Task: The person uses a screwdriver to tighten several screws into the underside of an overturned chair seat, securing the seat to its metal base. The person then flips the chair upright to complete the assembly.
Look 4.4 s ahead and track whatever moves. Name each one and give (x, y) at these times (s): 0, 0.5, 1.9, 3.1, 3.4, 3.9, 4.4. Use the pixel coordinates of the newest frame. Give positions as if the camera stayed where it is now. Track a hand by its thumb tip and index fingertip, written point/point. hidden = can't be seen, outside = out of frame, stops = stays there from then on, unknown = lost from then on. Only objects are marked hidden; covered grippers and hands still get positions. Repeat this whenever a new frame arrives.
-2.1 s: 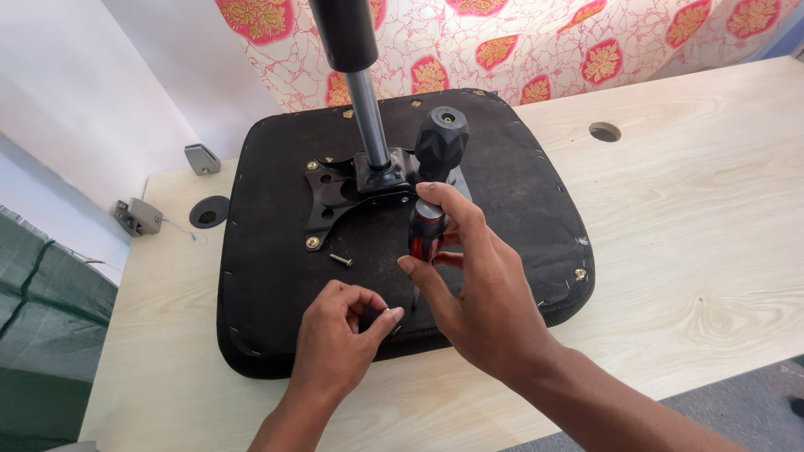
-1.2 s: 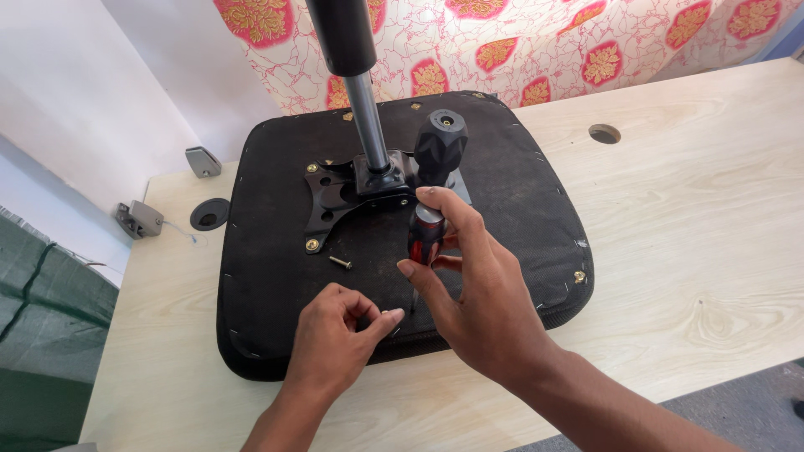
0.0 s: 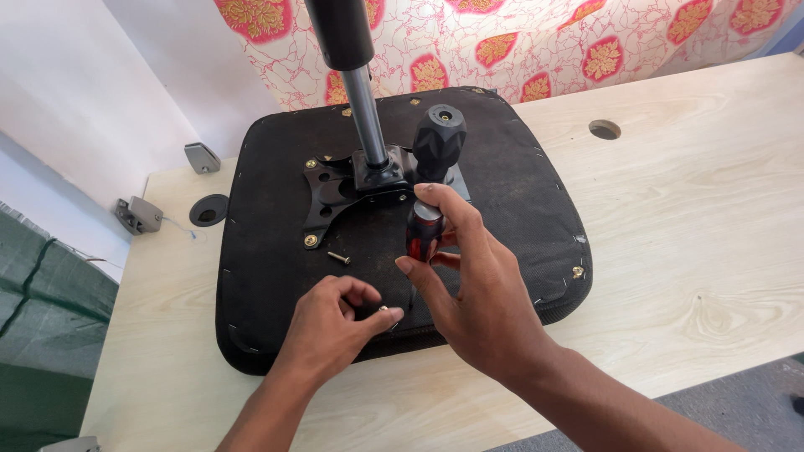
red and black screwdriver: (420, 247) (420, 247) (422, 245) (389, 245) (388, 248) (382, 242) (379, 237)
right hand: (405, 266)/(424, 190) (405, 265)/(426, 190) (406, 264)/(428, 187) (382, 266)/(392, 172) (371, 268)/(378, 185) (374, 256)/(373, 179) (371, 249)/(363, 173)

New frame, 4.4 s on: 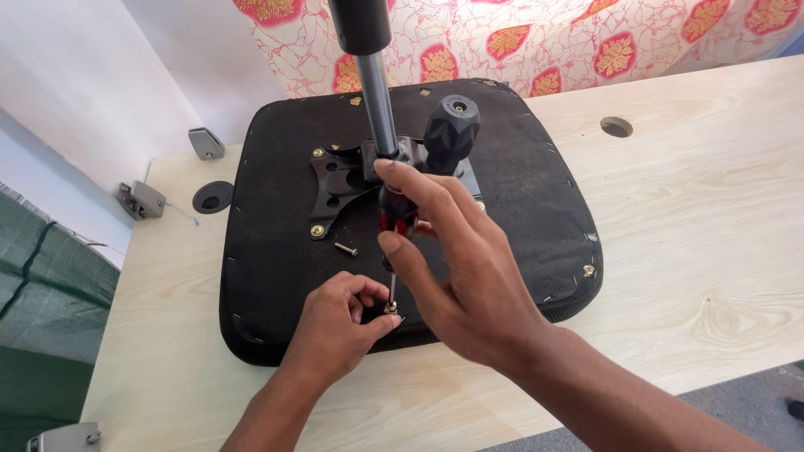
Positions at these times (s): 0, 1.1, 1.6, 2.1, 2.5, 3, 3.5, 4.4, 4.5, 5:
red and black screwdriver: (396, 227) (388, 228) (369, 248) (386, 233) (372, 230) (367, 257) (383, 243) (380, 248) (372, 236) (364, 235)
left hand: (399, 324)/(386, 310) (397, 322)/(386, 312) (396, 312)/(382, 313) (400, 308)/(392, 307) (398, 308)/(394, 306) (400, 323)/(384, 315) (398, 314)/(391, 302) (396, 300)/(391, 302) (391, 299)/(392, 296) (387, 296)/(391, 289)
right hand: (386, 239)/(382, 161) (381, 252)/(378, 165) (365, 273)/(355, 184) (378, 277)/(392, 159) (393, 282)/(375, 209) (376, 299)/(381, 288) (377, 295)/(381, 293) (373, 295)/(400, 292) (373, 287)/(379, 287) (376, 283)/(378, 274)

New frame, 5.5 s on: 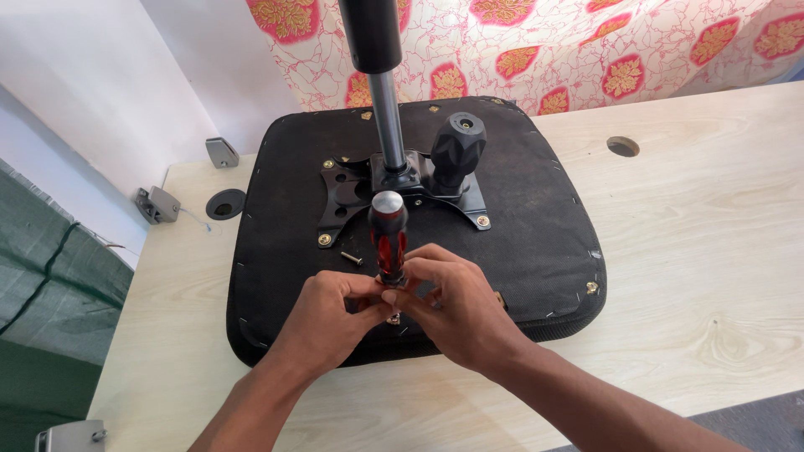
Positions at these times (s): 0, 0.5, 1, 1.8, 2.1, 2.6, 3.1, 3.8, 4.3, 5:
right hand: (384, 298)/(399, 301) (383, 296)/(399, 297) (389, 297)/(411, 294) (388, 299)/(403, 290) (384, 300)/(407, 289) (376, 300)/(394, 295) (386, 296)/(405, 286) (383, 301)/(406, 293) (384, 300)/(404, 292) (390, 288)/(408, 197)

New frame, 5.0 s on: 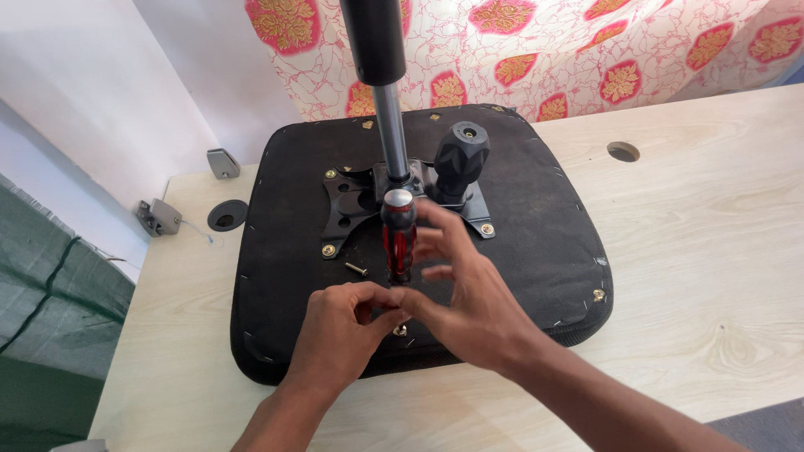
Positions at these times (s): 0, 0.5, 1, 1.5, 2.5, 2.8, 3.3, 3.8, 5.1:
red and black screwdriver: (400, 254) (401, 250) (390, 257) (402, 262) (412, 260) (445, 257) (594, 241) (605, 283) (611, 236)
brass screw: (356, 269) (356, 269) (356, 269) (356, 269) (356, 269) (356, 269) (404, 283) (457, 298) (522, 308)
left hand: (408, 316)/(400, 310) (406, 351)/(392, 325) (407, 354)/(393, 325) (408, 358)/(394, 329) (407, 356)/(391, 329) (376, 315)/(377, 309) (362, 280)/(361, 275) (447, 280)/(446, 279) (502, 317)/(497, 299)
right hand: (396, 299)/(412, 208) (402, 274)/(397, 189) (391, 281)/(381, 196) (384, 284)/(407, 204) (396, 287)/(402, 204) (428, 281)/(459, 197) (583, 247)/(664, 184) (621, 274)/(672, 248) (599, 242)/(655, 175)

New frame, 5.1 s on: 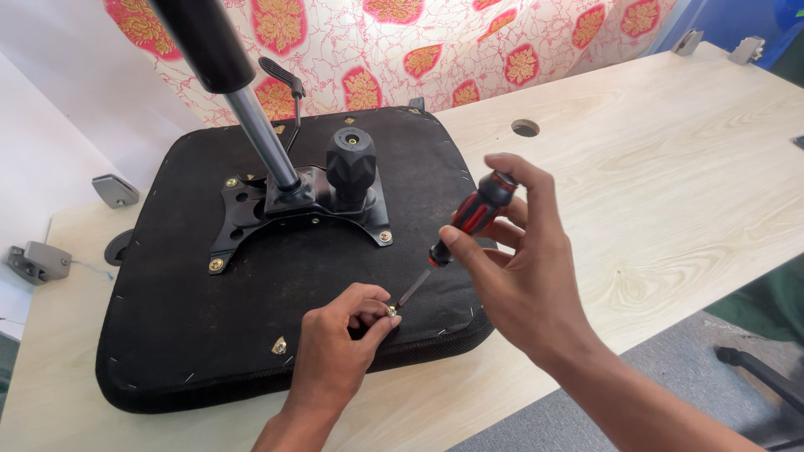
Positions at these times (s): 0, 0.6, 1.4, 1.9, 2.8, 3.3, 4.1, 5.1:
red and black screwdriver: (460, 229) (412, 230) (395, 228) (392, 227) (406, 228) (412, 222) (391, 235) (378, 239)
left hand: (395, 317)/(389, 300) (393, 319)/(385, 311) (394, 322)/(385, 306) (394, 322)/(385, 306) (400, 318)/(384, 283) (397, 318)/(378, 276) stops
right hand: (450, 236)/(490, 164) (408, 242)/(417, 147) (389, 244)/(387, 156) (380, 241)/(378, 151) (390, 241)/(398, 156) (397, 231)/(412, 150) (379, 251)/(376, 160) (356, 252)/(344, 172)

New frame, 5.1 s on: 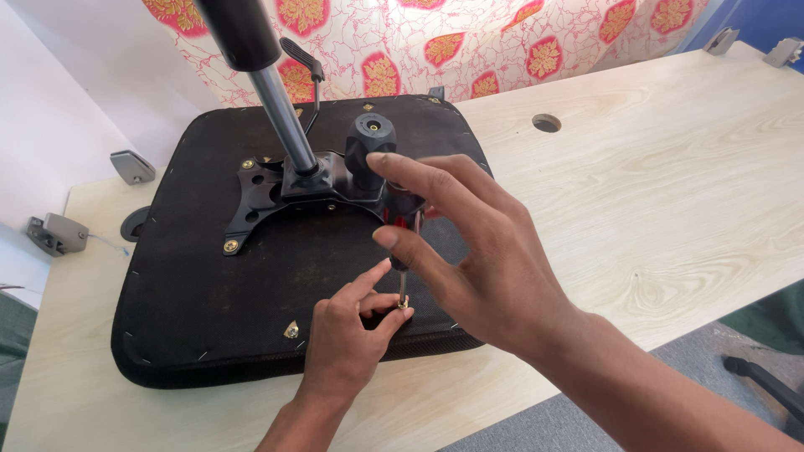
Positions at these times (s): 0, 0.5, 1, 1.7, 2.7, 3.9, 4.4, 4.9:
red and black screwdriver: (402, 223) (402, 220) (408, 222) (421, 222) (427, 220) (440, 209) (430, 220) (411, 226)
left hand: (409, 311)/(389, 261) (408, 311)/(390, 266) (409, 310)/(396, 281) (410, 312)/(393, 263) (414, 311)/(399, 275) (413, 314)/(394, 256) (411, 313)/(394, 255) (408, 313)/(387, 251)
right hand: (379, 236)/(372, 153) (396, 233)/(384, 152) (405, 229)/(400, 152) (416, 228)/(421, 150) (421, 221)/(431, 146) (438, 215)/(450, 137) (427, 224)/(436, 148) (409, 237)/(403, 150)

